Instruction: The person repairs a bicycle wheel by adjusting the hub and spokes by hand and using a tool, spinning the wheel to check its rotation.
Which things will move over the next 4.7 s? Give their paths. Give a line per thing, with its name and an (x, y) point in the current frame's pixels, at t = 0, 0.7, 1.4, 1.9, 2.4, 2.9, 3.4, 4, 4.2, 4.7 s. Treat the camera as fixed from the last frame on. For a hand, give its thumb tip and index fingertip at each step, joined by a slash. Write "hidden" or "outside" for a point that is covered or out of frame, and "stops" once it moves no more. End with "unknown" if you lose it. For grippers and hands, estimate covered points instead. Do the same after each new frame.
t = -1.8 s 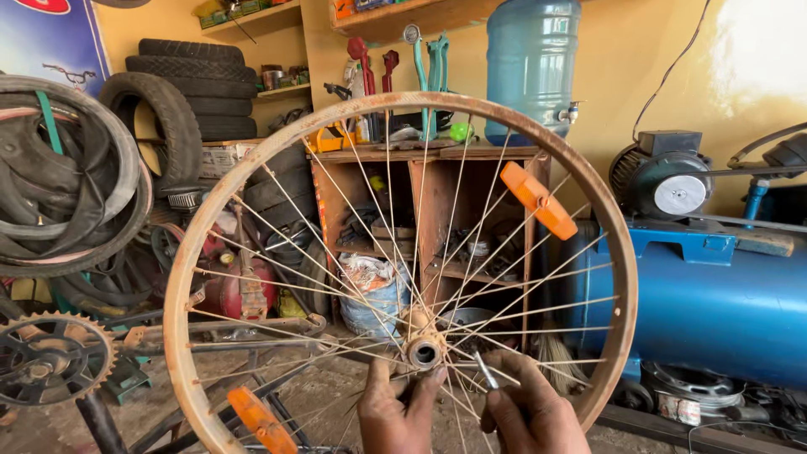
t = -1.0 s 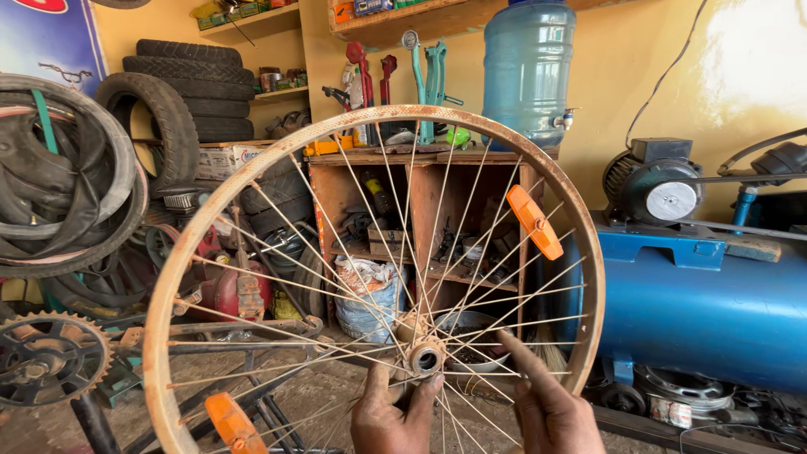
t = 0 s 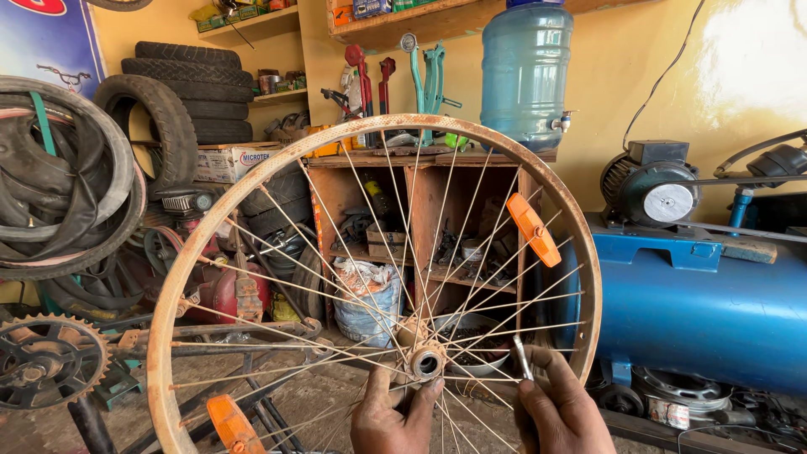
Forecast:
blue-handled screwdriver: (527, 372) (513, 405) (590, 416) (462, 401) (484, 401) (494, 405) (516, 395) (516, 398) (501, 396) (569, 370)
left hand: (436, 377)/(412, 355) (420, 381)/(403, 351) (424, 389)/(411, 372) (419, 387)/(403, 360) (418, 378)/(404, 354) (436, 374)/(408, 340) (438, 373)/(417, 347) (433, 375)/(409, 345) (430, 374)/(409, 346) (433, 382)/(423, 372)
right hand: (525, 381)/(520, 354) (503, 404)/(499, 380) (492, 404)/(481, 378) (458, 405)/(466, 409) (490, 413)/(476, 386) (490, 410)/(483, 383) (515, 408)/(500, 355) (523, 409)/(514, 388) (502, 401)/(495, 381) (492, 402)/(479, 379)

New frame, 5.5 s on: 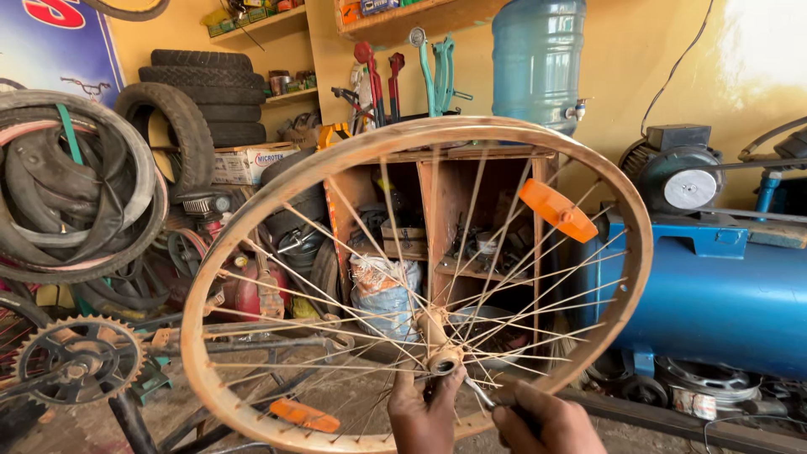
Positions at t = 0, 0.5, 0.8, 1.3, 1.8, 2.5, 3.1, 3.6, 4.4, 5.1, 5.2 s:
bicycle wheel with orange reflectors: (434, 334) (443, 336) (440, 331) (445, 343) (427, 359) (324, 452) outside (312, 436) stops
blue-handled screwdriver: (494, 406) (605, 417) (491, 417) (532, 368) (535, 380) (590, 426) (623, 411) outside outside outside outside
left hand: (455, 369)/(437, 345) (463, 376)/(446, 357) (453, 369)/(441, 347) (458, 365)/(440, 353) (426, 382)/(419, 376) outside/(318, 453) outside outside outside outside outside
right hand: (495, 407)/(495, 396) (495, 386)/(487, 369) (470, 389)/(471, 401) (530, 371)/(527, 375) (522, 384)/(521, 364) (587, 438)/(586, 414) (611, 419)/(613, 397) outside outside outside outside

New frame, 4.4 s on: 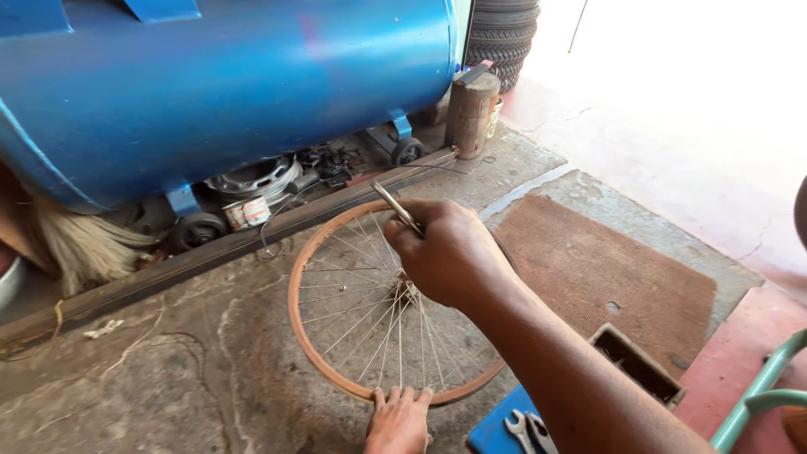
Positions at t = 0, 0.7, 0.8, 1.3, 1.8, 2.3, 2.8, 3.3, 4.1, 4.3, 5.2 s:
rusty bicycle wheel with freewheel: (403, 293) (359, 281) (333, 262) outside outside outside outside hidden hidden hidden hidden
blue-handled screwdriver: (410, 221) (401, 154) (416, 152) (246, 309) (231, 319) (213, 329) (10, 353) outside outside hidden hidden
left hand: (424, 435)/(424, 391) (390, 307)/(363, 281) (341, 304)/(304, 279) outside outside unknown
right hand: (386, 223)/(390, 219) (377, 150)/(381, 181) (386, 138)/(382, 170) (200, 244)/(201, 254) (179, 292)/(196, 302) (168, 255)/(170, 253) outside outside outside unknown

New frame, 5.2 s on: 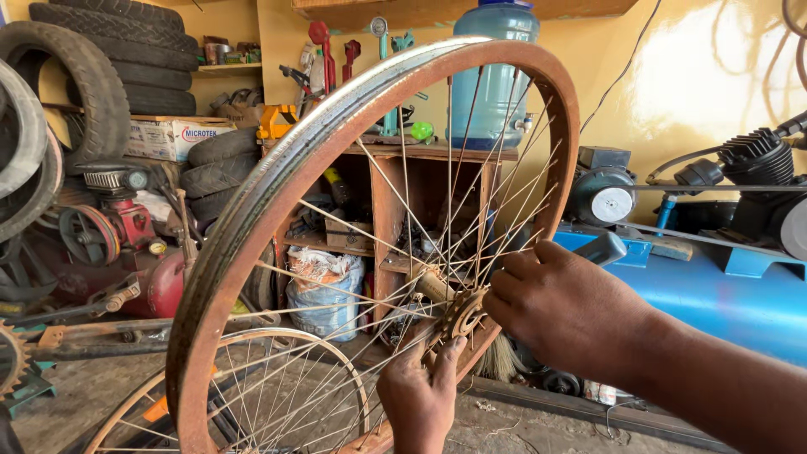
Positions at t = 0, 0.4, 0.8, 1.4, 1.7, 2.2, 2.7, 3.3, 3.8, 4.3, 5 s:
rusty bicycle wheel with freewheel: (441, 296) (446, 297) (449, 296) (460, 310) (472, 313) (467, 307) (499, 300) (527, 289) stops
blue-handled screwdriver: (580, 256) (597, 256) (508, 336) (482, 355) (484, 351) (475, 369) (497, 365) (520, 361) (517, 364) (526, 359) (523, 360)
left hand: (456, 341)/(442, 323) (448, 343)/(443, 331) (453, 340)/(453, 332) (464, 352)/(448, 355) (458, 315)/(423, 299) (433, 371)/(433, 383) (467, 313)/(459, 256) (488, 352)/(480, 324) (478, 361)/(474, 306) (540, 264)/(536, 206) (491, 363)/(466, 313)
right hand: (517, 320)/(512, 306) (510, 304)/(520, 309) (501, 339)/(505, 340) (485, 353)/(472, 368) (486, 349)/(472, 364) (477, 346)/(472, 367) (499, 339)/(491, 360) (522, 330)/(516, 355) (520, 336)/(512, 354) (533, 334)/(515, 346) (530, 334)/(511, 345)

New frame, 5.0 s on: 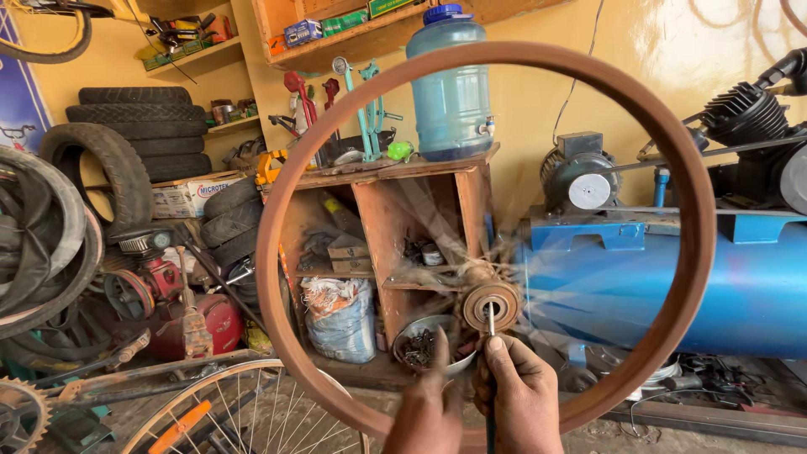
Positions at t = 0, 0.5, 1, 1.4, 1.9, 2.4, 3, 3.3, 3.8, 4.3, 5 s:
rusty bicycle wheel with freewheel: (488, 294) (475, 295) (484, 296) (487, 296) (486, 294) (439, 318) (421, 363) (429, 368) (425, 359) stops
blue-handled screwdriver: (490, 366) (487, 367) (489, 368) (487, 368) (494, 366) (464, 363) (495, 395) (514, 383) (530, 370) (530, 366) (532, 357)
left hand: (459, 371)/(434, 326) (436, 299)/(429, 244) (465, 375)/(452, 345) (469, 324)/(487, 233) (449, 337)/(457, 242) (447, 366)/(426, 343) (436, 399)/(417, 366) (438, 411)/(417, 365) stops
right hand: (495, 339)/(478, 352) (490, 340)/(475, 355) (491, 341)/(474, 350) (487, 343)/(473, 355) (493, 342)/(480, 359) (466, 368)/(465, 374) (489, 398)/(493, 377) (499, 384)/(506, 353) (516, 371)/(521, 339) (520, 370)/(523, 329) (528, 361)/(533, 333)

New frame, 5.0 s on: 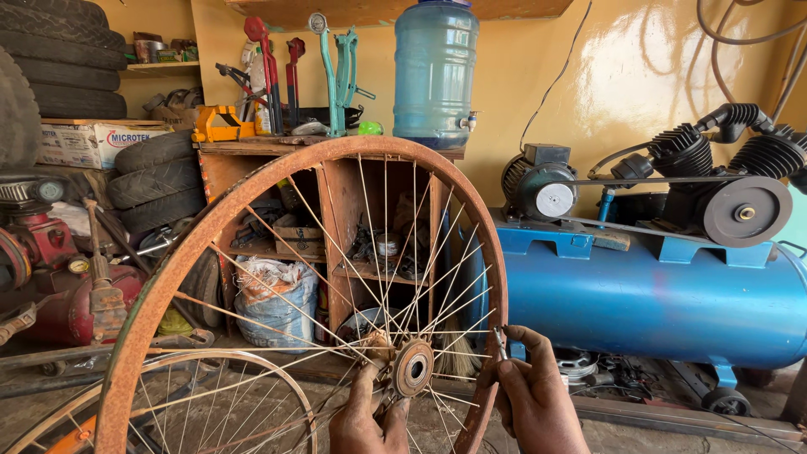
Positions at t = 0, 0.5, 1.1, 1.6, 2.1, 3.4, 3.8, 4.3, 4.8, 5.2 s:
rusty bicycle wheel with freewheel: (391, 354) (390, 355) (385, 354) (388, 354) (384, 356) (389, 366) (388, 363) (402, 358) (409, 356) (411, 363)
blue-handled screwdriver: (504, 354) (508, 351) (504, 353) (485, 378) hidden (549, 367) (523, 391) (476, 428) (506, 412) (508, 425)
left hand: (399, 403)/(382, 352) (401, 402)/(382, 353) (394, 404)/(373, 354) (398, 401)/(372, 351) (396, 398)/(365, 355) (395, 389)/(383, 380) (383, 382)/(375, 380) (400, 387)/(386, 373) (407, 390)/(390, 359) (411, 392)/(398, 357)
right hand: (503, 359)/(506, 330) (506, 358)/(509, 318) (501, 356)/(504, 344) (477, 372)/(479, 325) (457, 426)/(433, 360) (527, 352)/(508, 342) (463, 375)/(457, 371) (423, 402)/(432, 388) (436, 400)/(446, 390) (454, 401)/(459, 392)

